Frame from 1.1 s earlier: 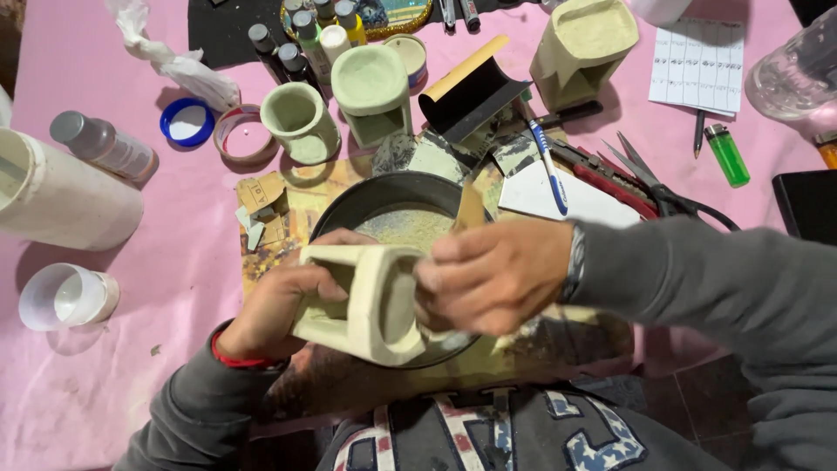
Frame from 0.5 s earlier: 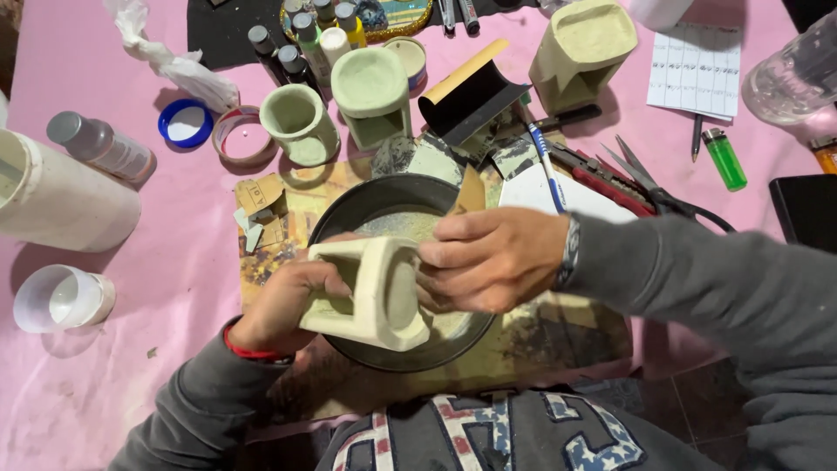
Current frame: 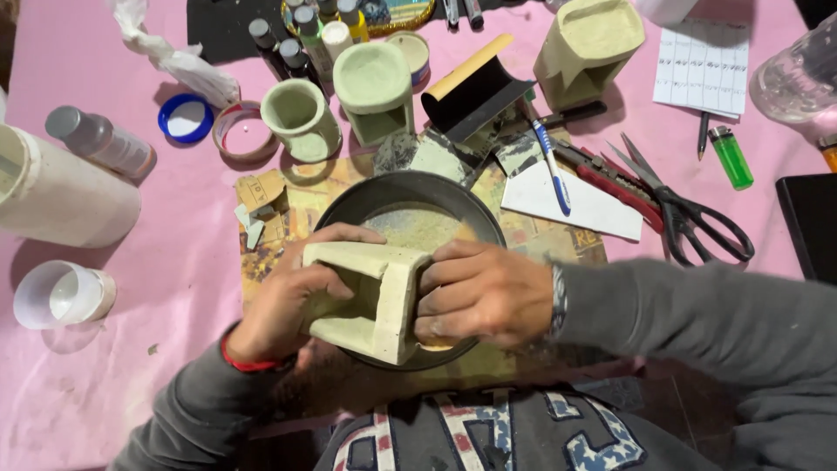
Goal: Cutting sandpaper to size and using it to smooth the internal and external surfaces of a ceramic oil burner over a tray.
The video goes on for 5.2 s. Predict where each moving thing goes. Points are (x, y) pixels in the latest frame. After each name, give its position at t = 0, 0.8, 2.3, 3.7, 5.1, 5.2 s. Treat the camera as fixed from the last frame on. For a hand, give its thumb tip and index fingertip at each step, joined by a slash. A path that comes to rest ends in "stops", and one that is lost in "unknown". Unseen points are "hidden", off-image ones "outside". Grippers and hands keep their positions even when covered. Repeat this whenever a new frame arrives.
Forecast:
pale square ceramic oil burner: (365, 300) (373, 297) (370, 278) (372, 294) (364, 309) (357, 299)
small folded piece of sandpaper: (438, 338) (484, 191) (478, 229) (467, 248) (458, 202) (475, 192)
left hand: (337, 292)/(377, 247) (344, 291)/(374, 270) (353, 299)/(376, 240) (340, 297)/(369, 259) (334, 294)/(352, 287) (321, 287)/(341, 281)
right hand: (462, 328)/(419, 324) (463, 287)/(435, 274) (466, 247)/(455, 233) (469, 261)/(467, 244) (453, 294)/(437, 289) (437, 304)/(422, 297)

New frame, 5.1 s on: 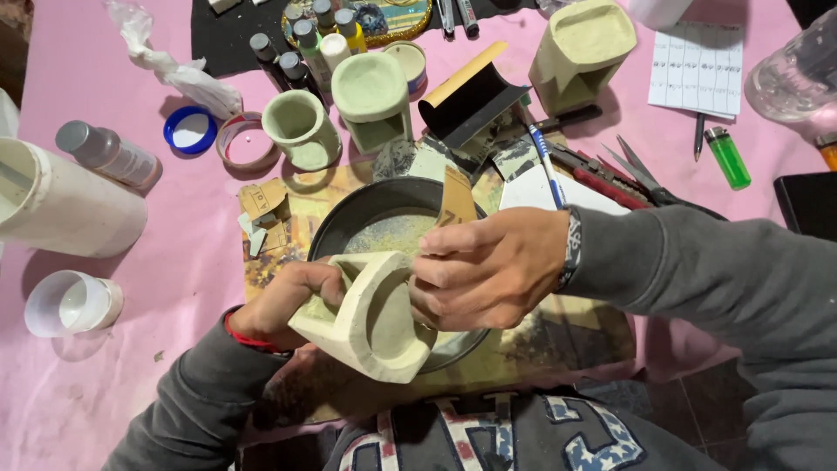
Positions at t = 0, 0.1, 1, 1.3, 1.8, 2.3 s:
pale square ceramic oil burner: (365, 314) (358, 304) (376, 300) (374, 305) stops
small folded piece of sandpaper: (454, 207) (470, 197) (444, 222) (422, 271) (426, 274) (421, 249)
left hand: (335, 299)/(353, 293) (323, 292)/(343, 286) (344, 299)/(381, 279) (345, 301)/(387, 280) (347, 308)/(386, 290) (342, 306)/(383, 288)
right hand: (451, 297)/(434, 292) (434, 308)/(419, 300) (440, 235)/(418, 223) (461, 293)/(400, 252) (457, 295)/(418, 261) (447, 295)/(410, 250)

